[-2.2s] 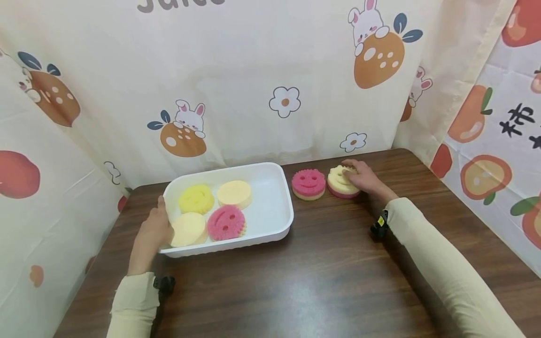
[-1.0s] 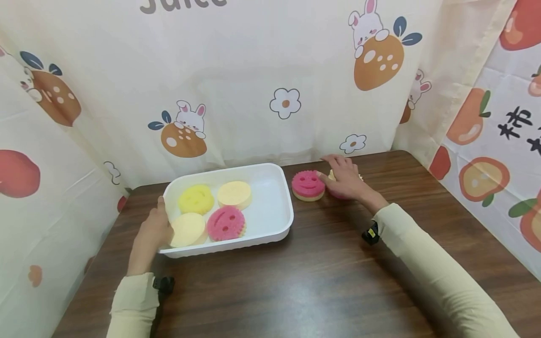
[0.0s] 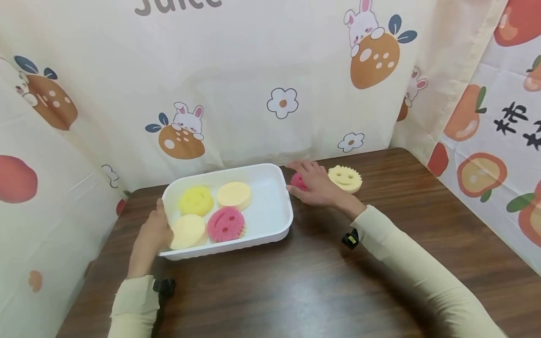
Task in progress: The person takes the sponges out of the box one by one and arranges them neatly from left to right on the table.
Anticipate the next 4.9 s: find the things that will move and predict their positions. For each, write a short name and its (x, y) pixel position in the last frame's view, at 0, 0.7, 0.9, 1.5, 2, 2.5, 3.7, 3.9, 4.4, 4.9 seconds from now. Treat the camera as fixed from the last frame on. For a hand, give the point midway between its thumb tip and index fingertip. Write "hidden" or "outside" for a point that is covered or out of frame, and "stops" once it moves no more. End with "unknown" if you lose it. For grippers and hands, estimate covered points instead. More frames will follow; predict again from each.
right hand: (287, 177) (271, 188) (266, 191) (253, 199) (246, 204) (237, 208) (227, 216) (225, 220) (225, 226) (223, 229)

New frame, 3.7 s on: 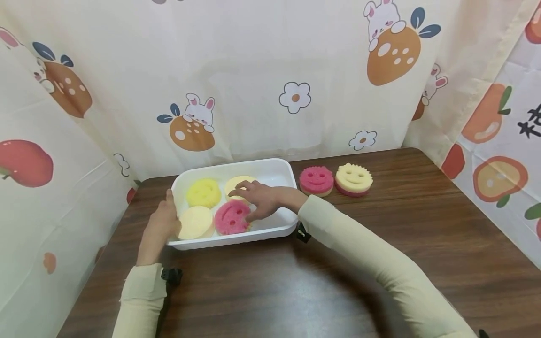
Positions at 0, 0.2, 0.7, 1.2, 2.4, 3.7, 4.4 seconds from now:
pink smiley sponge: (232, 218) (232, 218) (233, 219) (232, 220) (234, 216) (242, 206) (255, 194)
right hand: (236, 210) (234, 214) (233, 220) (232, 223) (232, 219) (244, 206) (254, 195)

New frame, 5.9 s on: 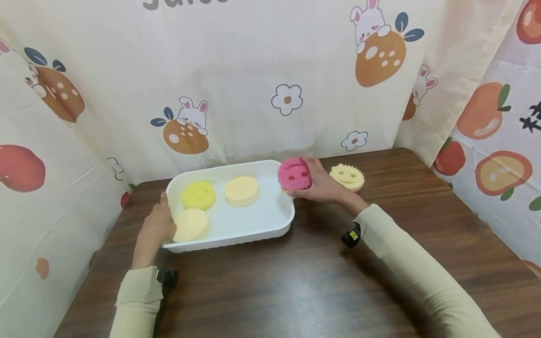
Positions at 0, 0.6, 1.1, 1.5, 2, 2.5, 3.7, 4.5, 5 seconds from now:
pink smiley sponge: (295, 176) (312, 172) (331, 166) (342, 166) (356, 165) (364, 165) (380, 166) (378, 172) (377, 173)
right hand: (294, 174) (309, 171) (328, 166) (342, 164) (356, 163) (365, 163) (386, 162) (383, 170) (382, 170)

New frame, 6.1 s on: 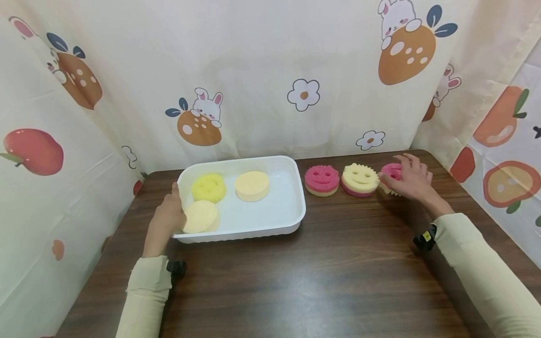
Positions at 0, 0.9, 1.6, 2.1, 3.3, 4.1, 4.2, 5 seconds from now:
right hand: (390, 166) (361, 164) (340, 162) (329, 163) (303, 165) (282, 167) (279, 169) (265, 174)

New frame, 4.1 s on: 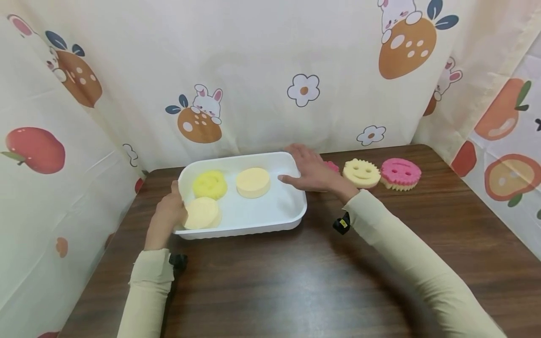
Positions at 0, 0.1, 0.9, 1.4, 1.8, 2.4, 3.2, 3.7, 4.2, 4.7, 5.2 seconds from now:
right hand: (282, 163) (279, 165) (265, 171) (259, 170) (251, 172) (250, 173) (247, 170) (243, 172) (242, 173) (241, 177) (245, 185)

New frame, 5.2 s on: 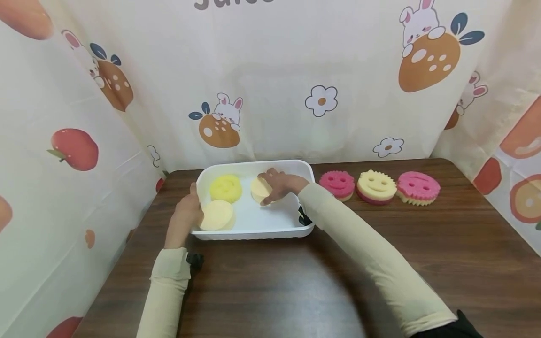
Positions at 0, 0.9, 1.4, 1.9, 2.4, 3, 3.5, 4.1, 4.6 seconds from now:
pale yellow round sponge: (265, 190) (266, 182) (265, 176) (267, 174) (277, 171) (294, 175) (307, 177) (320, 184) (329, 192)
right hand: (260, 190) (261, 181) (260, 177) (261, 174) (273, 171) (290, 173) (304, 177) (318, 184) (326, 191)

